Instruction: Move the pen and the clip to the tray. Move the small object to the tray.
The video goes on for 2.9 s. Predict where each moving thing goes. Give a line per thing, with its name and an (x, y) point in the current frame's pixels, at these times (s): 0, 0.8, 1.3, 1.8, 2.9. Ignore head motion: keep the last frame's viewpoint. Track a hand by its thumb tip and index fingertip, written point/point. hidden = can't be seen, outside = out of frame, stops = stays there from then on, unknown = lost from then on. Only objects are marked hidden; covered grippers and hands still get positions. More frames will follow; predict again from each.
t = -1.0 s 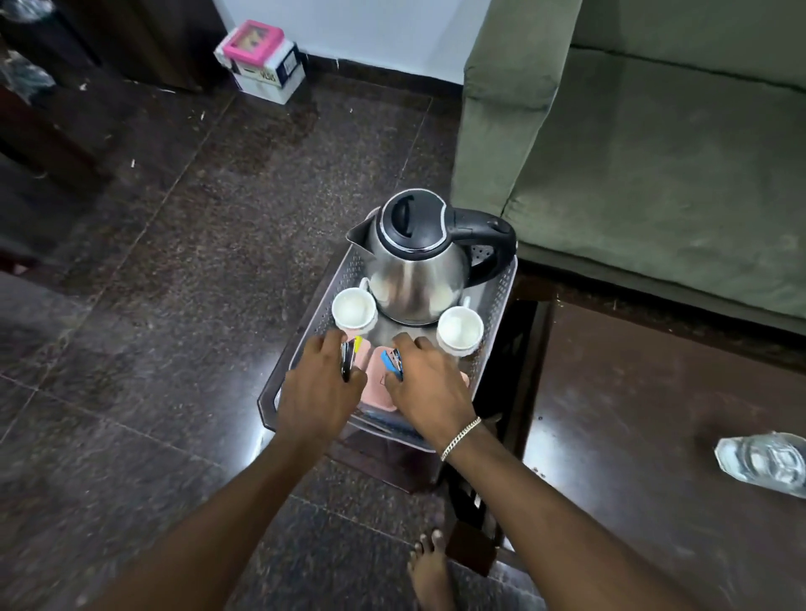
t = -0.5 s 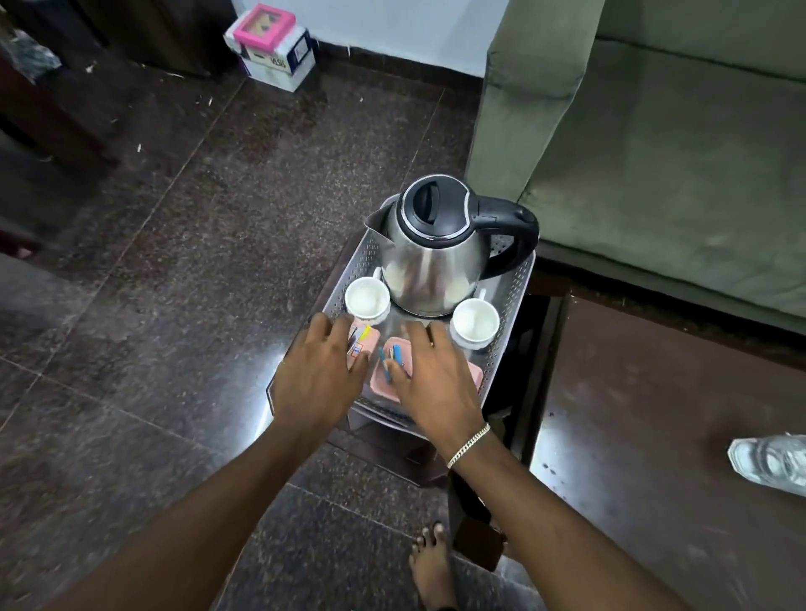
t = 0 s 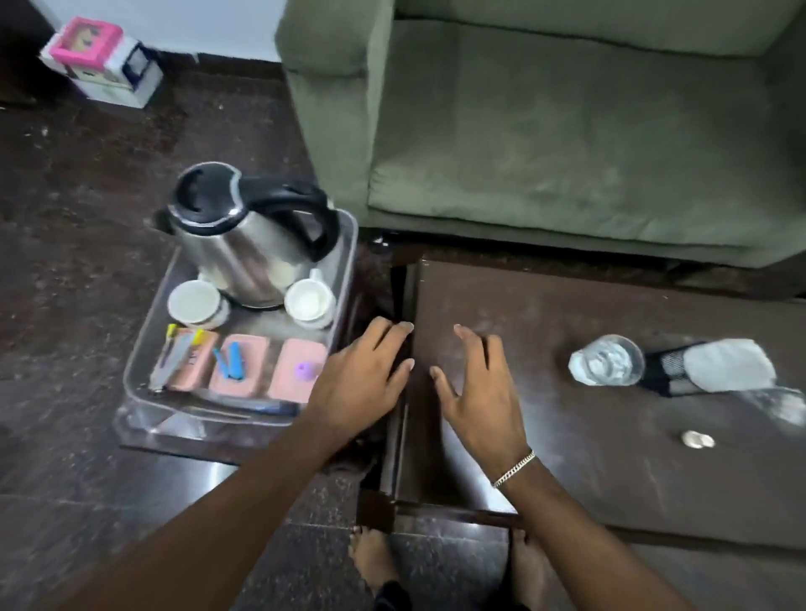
small white cylindrical object: (696, 440) (696, 440) (707, 440) (673, 406) (301, 347)
left hand: (411, 362)/(408, 327) (686, 447)/(682, 417) (712, 444)/(714, 437) (677, 407)/(681, 394) (283, 352)/(289, 349)
right hand: (436, 368)/(456, 328) (713, 466)/(731, 440) (723, 455)/(714, 444) (680, 422)/(679, 406) (301, 356)/(302, 356)

